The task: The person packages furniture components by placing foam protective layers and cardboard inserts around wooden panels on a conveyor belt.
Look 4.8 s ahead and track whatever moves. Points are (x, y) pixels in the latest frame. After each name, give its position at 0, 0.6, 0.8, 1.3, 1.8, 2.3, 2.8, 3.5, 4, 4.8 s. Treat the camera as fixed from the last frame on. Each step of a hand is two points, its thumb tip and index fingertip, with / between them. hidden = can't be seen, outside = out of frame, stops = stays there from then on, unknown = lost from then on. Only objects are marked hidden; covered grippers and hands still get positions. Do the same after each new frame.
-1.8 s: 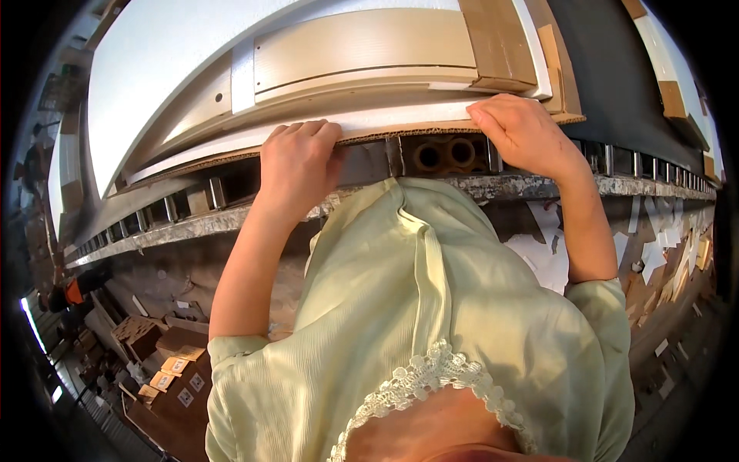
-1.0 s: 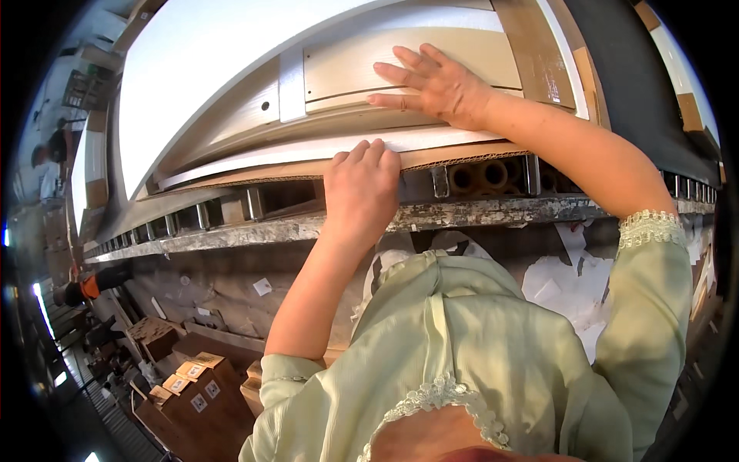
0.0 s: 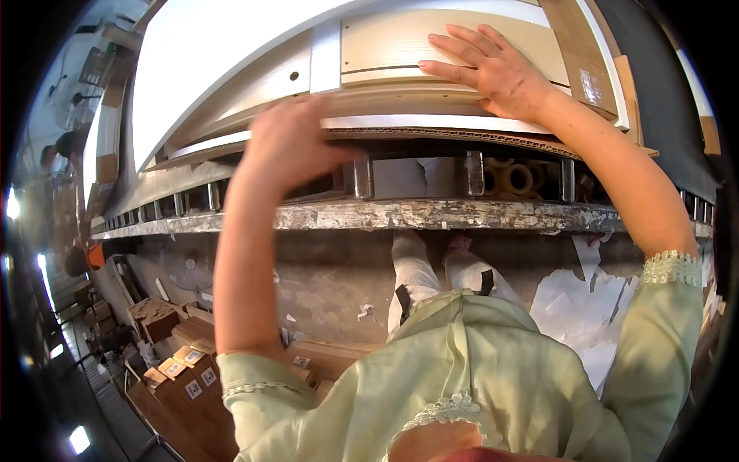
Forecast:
long white foam strip: (364, 122) (335, 139) (338, 137) (380, 132) (390, 138) (385, 134) (415, 130) (441, 124) (447, 126) (501, 132)
large open cardboard carton: (375, 134) (345, 159) (349, 158) (388, 156) (401, 163) (400, 166) (428, 150) (446, 140) (444, 148) (489, 146)
left hand: (355, 150)/(329, 104) (320, 176)/(314, 151) (320, 174)/(314, 150) (311, 178)/(309, 138) (305, 185)/(307, 138) (296, 189)/(301, 141) (309, 171)/(304, 135) (437, 114)/(506, 75) (438, 93)/(502, 64) (446, 106)/(483, 107)
right hand: (480, 98)/(422, 65) (490, 91)/(431, 62) (490, 91)/(434, 62) (596, 117)/(580, 53) (580, 111)/(558, 43) (574, 102)/(558, 47) (608, 140)/(600, 136) (612, 149)/(608, 154) (611, 154)/(608, 145) (613, 154)/(608, 152)

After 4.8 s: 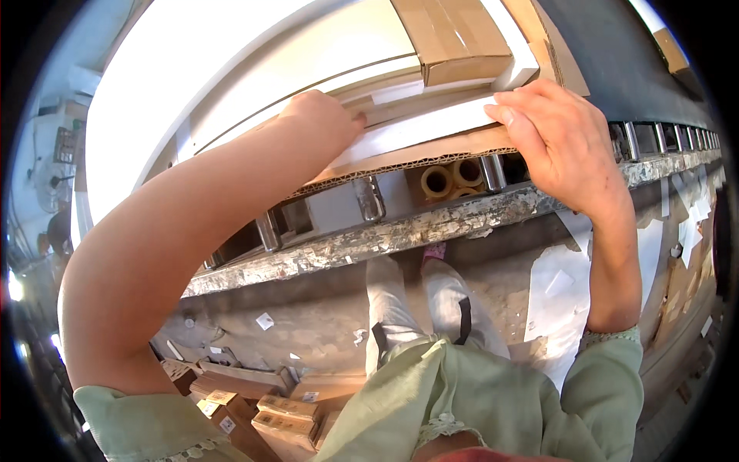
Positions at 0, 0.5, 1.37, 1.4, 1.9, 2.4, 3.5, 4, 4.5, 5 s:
long white foam strip: (352, 150) (356, 150) (335, 154) (334, 154) (273, 178) (231, 199) (248, 196) (248, 139) hidden hidden
short white foam strip: (502, 21) (502, 21) (502, 21) (502, 21) (502, 21) (502, 21) (502, 21) (502, 21) outside outside
large open cardboard carton: (346, 171) (339, 178) (312, 184) (311, 183) (263, 198) (261, 212) (217, 228) (190, 179) (211, 196) (184, 232)
left hand: (312, 139)/(363, 119) (319, 133)/(376, 114) (289, 149)/(300, 147) (285, 150)/(298, 148) (179, 210)/(184, 201) (177, 226)/(178, 227) (185, 226)/(187, 231) (156, 206)/(159, 203) (431, 85)/(394, 74) (470, 86)/(433, 67)
right hand: (513, 114)/(513, 113) (518, 113)/(508, 104) (514, 113)/(512, 109) (514, 113)/(512, 108) (520, 107)/(510, 104) (539, 105)/(523, 103) (547, 93)/(554, 105) (504, 46)/(493, 40) (463, 41)/outside outside

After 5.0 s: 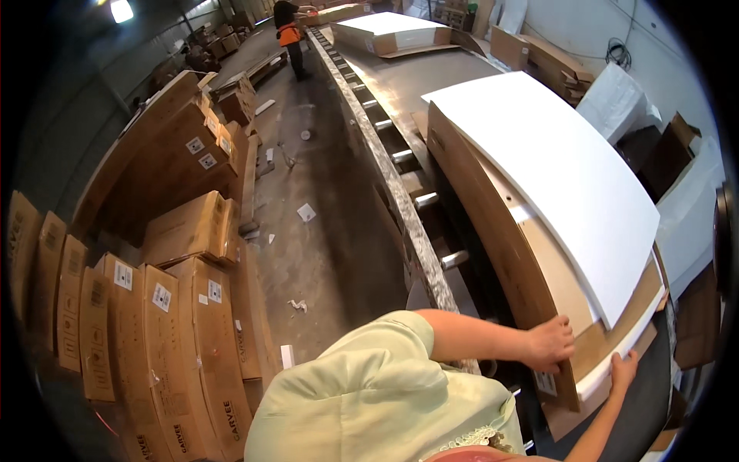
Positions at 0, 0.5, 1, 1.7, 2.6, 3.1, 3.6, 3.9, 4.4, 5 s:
short white foam strip: (637, 333) (638, 332) (638, 327) (637, 326) (637, 327) (630, 328) (632, 333) (631, 327) (627, 353) (604, 426)
large open cardboard carton: (497, 231) (494, 214) (499, 231) (501, 232) (519, 250) (519, 250) (519, 250) (504, 239) (532, 272) (574, 331)
left hand: (551, 372)/(560, 353) (552, 379)/(567, 356) (549, 374)/(562, 345) (550, 376)/(562, 346) (223, 65)/(195, 44) (213, 75)/(198, 59) (517, 246)/(513, 236) (535, 321)/(550, 307) (538, 352)/(565, 331) (546, 371)/(574, 348)
right hand: (617, 357)/(632, 349) (612, 364)/(626, 358) (606, 354)/(617, 349) (606, 357)/(616, 352) (605, 356)/(614, 351) (596, 353)/(607, 348) (606, 353)/(614, 350) (599, 352)/(615, 340) (633, 344)/(639, 344) (592, 449)/(599, 444)

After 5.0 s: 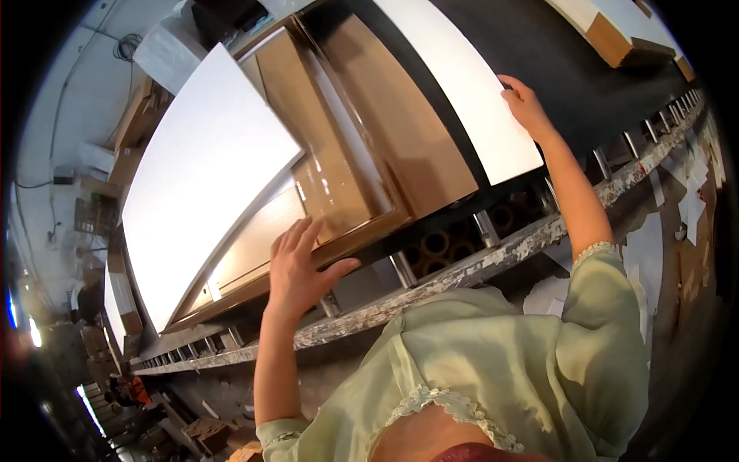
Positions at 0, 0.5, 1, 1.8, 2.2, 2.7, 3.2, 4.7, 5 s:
short white foam strip: (468, 81) (479, 103) (479, 116) (490, 81) (464, 97) (453, 85) (456, 76) (323, 111) (323, 111)
large open cardboard carton: (271, 283) (395, 165) (396, 152) (388, 178) (389, 143) (371, 125) (375, 132) (251, 287) (250, 289)
left hand: (350, 263)/(320, 220) (392, 220)/(356, 170) (408, 187)/(381, 159) (420, 191)/(400, 156) (348, 119)/(346, 131) (357, 47)/(317, 40) (358, 49)/(318, 32) (292, 245)/(285, 253) (292, 248)/(285, 256)
right hand: (503, 92)/(497, 78) (516, 93)/(508, 88) (531, 107)/(518, 105) (540, 99)/(530, 96) (524, 108)/(516, 103) (522, 112)/(516, 105) (524, 106)/(519, 101) (284, 90)/(253, 98) (311, 160)/(317, 157)

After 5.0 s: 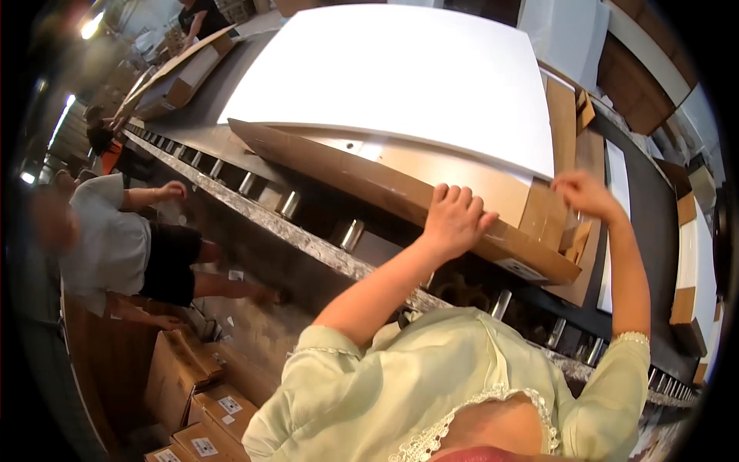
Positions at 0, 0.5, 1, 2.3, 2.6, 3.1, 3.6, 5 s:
large white foam sheet: (404, 75) (405, 68) (424, 75) (665, 297) (629, 314) (621, 319) stops
large open cardboard carton: (393, 191) (393, 198) (411, 201) (423, 216) (423, 216) (423, 216) (485, 259) (563, 252)
narrow taped cardboard box: (557, 156) (557, 156) (557, 156) (557, 156) (557, 156) (538, 150) (562, 155) (562, 160)
left hand: (492, 215)/(474, 211) (489, 220)/(474, 210) (481, 215)/(475, 193) (540, 234)/(537, 228) (536, 230)/(533, 224) (525, 232)/(525, 229) (549, 240)/(551, 238) (558, 229)/(564, 225)
right hand: (557, 190)/(554, 191) (528, 145)/(553, 117) (536, 131)/(529, 133) (629, 368)/(628, 361) (599, 368)/(593, 362) (593, 296)/(597, 290) (566, 245)/(568, 247) (547, 200)/(539, 192)

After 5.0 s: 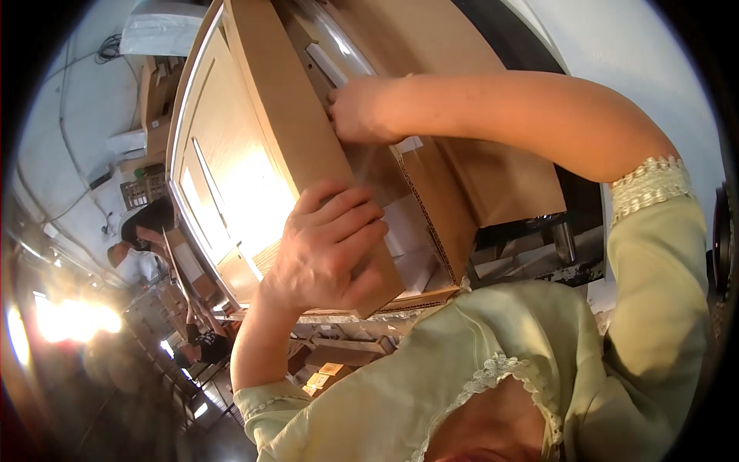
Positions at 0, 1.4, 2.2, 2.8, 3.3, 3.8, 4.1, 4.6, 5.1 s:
long white foam strip: (340, 300) (340, 300) (340, 300) (340, 300) (340, 300) (340, 300) (340, 300) (325, 314) (334, 313)
large open cardboard carton: (439, 219) (439, 219) (439, 219) (439, 219) (439, 219) (439, 219) (439, 219) (340, 313) (358, 304)
narrow taped cardboard box: (294, 133) (298, 121) (294, 114) (299, 109) (302, 105) (308, 98) (326, 152) (370, 209) (370, 209)
left hand: (365, 261)/(377, 227) (383, 237)/(393, 214) (388, 235)/(396, 212) (381, 233)/(392, 209) (377, 232)/(386, 211) (392, 213)/(406, 189) (388, 248)/(392, 233) (377, 324)/(352, 320) (349, 316)/(342, 315)
right hand: (382, 125)/(368, 126) (361, 79)/(360, 62) (349, 92)/(341, 88) (523, 13)/outside (672, 161)/(687, 145) (683, 181)/(693, 162) (691, 167)/(696, 151) (443, 305)/(412, 286) (442, 313)/(424, 313)

